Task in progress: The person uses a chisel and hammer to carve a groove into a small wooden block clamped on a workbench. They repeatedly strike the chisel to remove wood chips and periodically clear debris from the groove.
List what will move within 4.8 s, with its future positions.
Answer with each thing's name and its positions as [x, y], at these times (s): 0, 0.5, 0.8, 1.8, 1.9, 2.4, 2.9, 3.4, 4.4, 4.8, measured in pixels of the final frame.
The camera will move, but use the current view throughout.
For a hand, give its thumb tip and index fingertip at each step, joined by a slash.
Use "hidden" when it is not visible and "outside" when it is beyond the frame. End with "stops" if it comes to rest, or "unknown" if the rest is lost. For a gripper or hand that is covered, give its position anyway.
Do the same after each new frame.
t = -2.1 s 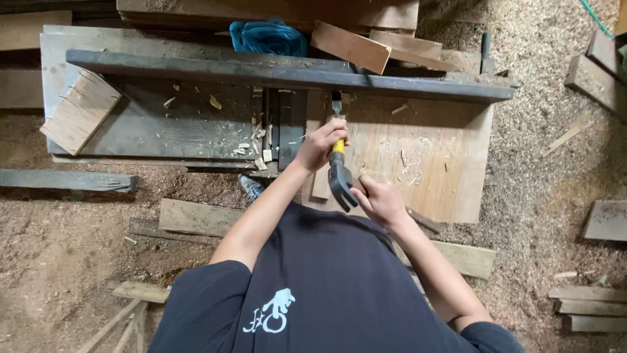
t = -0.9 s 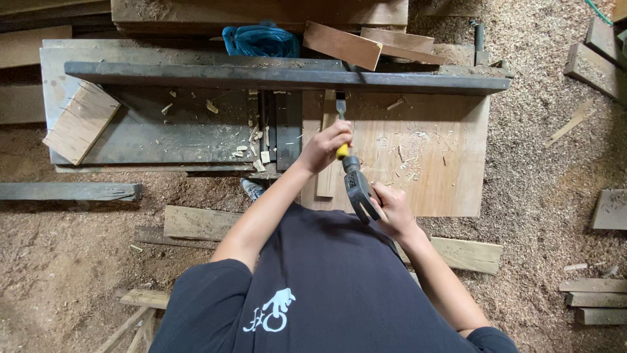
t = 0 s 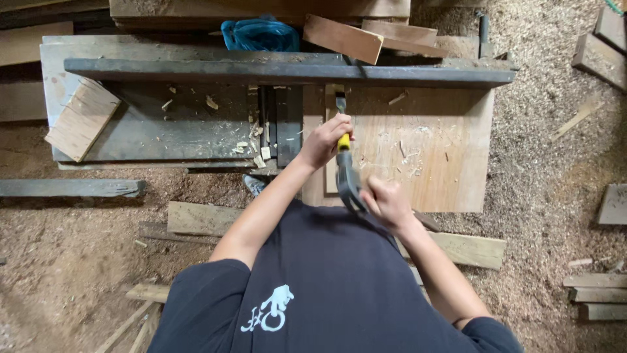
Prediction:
yellow-handled chisel: [342, 122] [343, 123] [344, 126] [340, 122] [336, 129] [336, 127] [337, 124] [333, 126] stops
claw hammer: [361, 190] [360, 191] [369, 203] [364, 195] [362, 197] [365, 194] [360, 194] [372, 192] [361, 197] [356, 188]
left hand: [352, 140]/[350, 133] [353, 144]/[352, 137] [351, 140]/[350, 134] [345, 141]/[348, 132] [346, 149]/[344, 144] [344, 144]/[344, 136] [345, 140]/[344, 133] [340, 145]/[340, 140] [340, 147]/[339, 140] [342, 142]/[340, 133]

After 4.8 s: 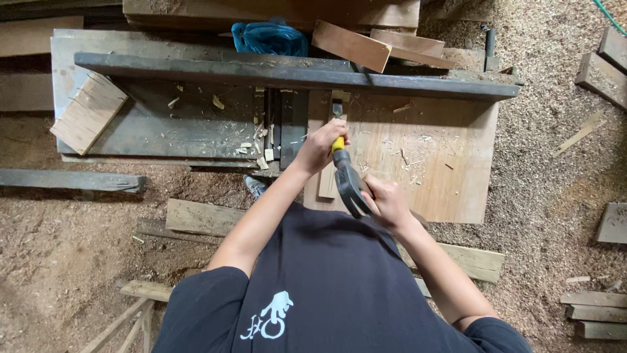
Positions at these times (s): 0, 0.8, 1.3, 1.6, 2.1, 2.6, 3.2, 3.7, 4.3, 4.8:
left hand: [347, 142]/[345, 132] [347, 144]/[345, 137] [347, 146]/[346, 139] [348, 145]/[345, 138] [347, 143]/[345, 136] [349, 141]/[346, 132] [346, 150]/[348, 147] [353, 143]/[351, 135] stops
right hand: [360, 190]/[368, 189] [350, 198]/[364, 195] [365, 202]/[372, 195] [362, 204]/[369, 195] [361, 199]/[367, 190] [357, 196]/[370, 195] [364, 198]/[374, 195] [366, 192]/[375, 193] [365, 201]/[374, 198] [360, 189]/[367, 188]

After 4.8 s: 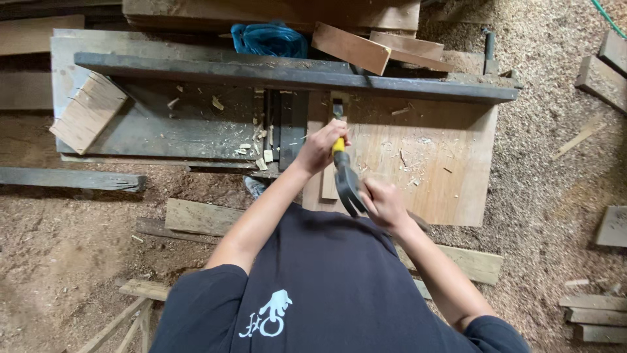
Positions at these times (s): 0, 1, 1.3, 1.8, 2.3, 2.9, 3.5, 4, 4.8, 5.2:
claw hammer: [359, 190] [362, 194] [357, 201] [361, 197] [367, 203] [362, 197] [365, 198] [363, 206] [358, 201] [365, 195]
right hand: [358, 192]/[365, 190] [358, 197]/[366, 197] [353, 193]/[363, 196] [359, 201]/[370, 203] [362, 193]/[368, 196] [362, 202]/[373, 204] [362, 198]/[368, 197] [357, 203]/[366, 203] [358, 203]/[366, 205] [364, 199]/[373, 201]

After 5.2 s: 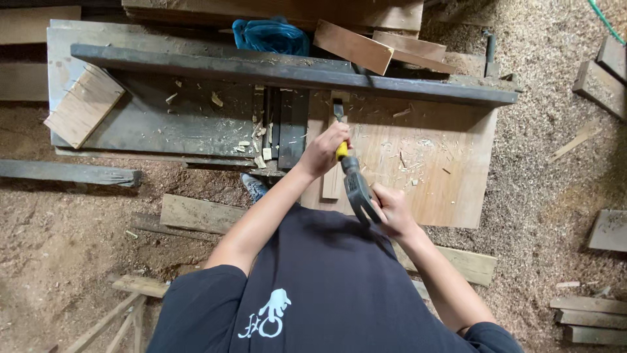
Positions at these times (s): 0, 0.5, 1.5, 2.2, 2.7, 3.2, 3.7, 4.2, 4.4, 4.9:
claw hammer: [366, 195] [367, 189] [360, 189] [357, 198] [359, 189] [360, 185] [356, 196] [360, 193] [360, 189] [352, 194]

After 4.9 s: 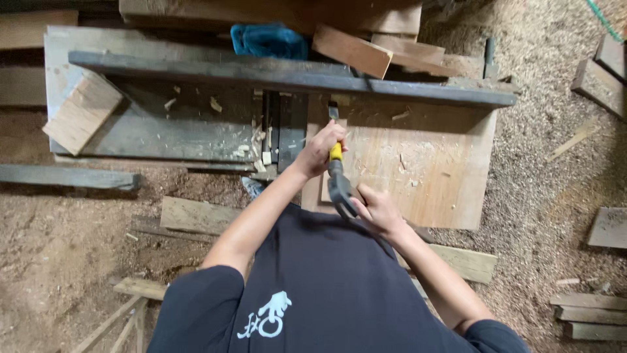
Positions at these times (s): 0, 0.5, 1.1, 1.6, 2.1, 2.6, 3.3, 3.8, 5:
yellow-handled chisel: [334, 131] [332, 132] [334, 134] [339, 131] [338, 127] [340, 126] [336, 147] [317, 154] [321, 160]
claw hammer: [352, 195] [350, 200] [354, 203] [356, 196] [354, 190] [364, 196] [377, 188] [367, 162] [357, 182]
narrow grooved wooden block: [334, 148] [334, 148] [334, 148] [334, 148] [334, 148] [334, 148] [334, 148] [334, 148] [344, 172]
left hand: [345, 149]/[343, 142] [344, 154]/[341, 149] [344, 154]/[342, 148] [350, 147]/[346, 141] [347, 143]/[346, 138] [350, 148]/[348, 136] [351, 156]/[348, 151] [329, 160]/[321, 153] [331, 167]/[324, 167]
right hand: [353, 203]/[364, 205] [352, 208]/[363, 208] [356, 209]/[362, 206] [359, 202]/[368, 204] [353, 194]/[361, 199] [358, 199]/[369, 205] [374, 186]/[373, 189] [345, 170]/[363, 163] [336, 193]/[361, 187]

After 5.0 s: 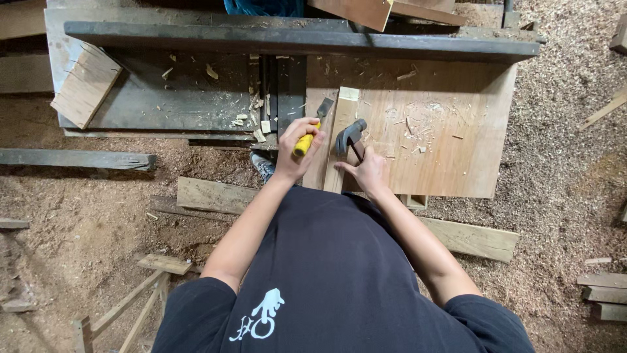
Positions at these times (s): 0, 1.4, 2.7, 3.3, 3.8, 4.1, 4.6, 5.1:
yellow-handled chisel: [312, 127] [336, 104] [344, 89] [342, 88] stops
claw hammer: [359, 152] [390, 144] [381, 166] [363, 159] [362, 162] [359, 169] [367, 162] [368, 159]
narrow grooved wooden block: [340, 140] [325, 109] stops
left hand: [323, 135]/[317, 136] [356, 118]/[347, 111] [371, 91]/[356, 98] [366, 91]/[353, 97] [361, 97]/[350, 101] [360, 93]/[350, 97] [353, 89]/[346, 94] [357, 89]/[348, 96]
right hand: [336, 165]/[363, 157] [370, 149]/[383, 155] [370, 162]/[372, 159] [357, 167]/[366, 168] [356, 169]/[363, 170] [350, 174]/[359, 172] [363, 168]/[364, 161] [364, 165]/[377, 167]

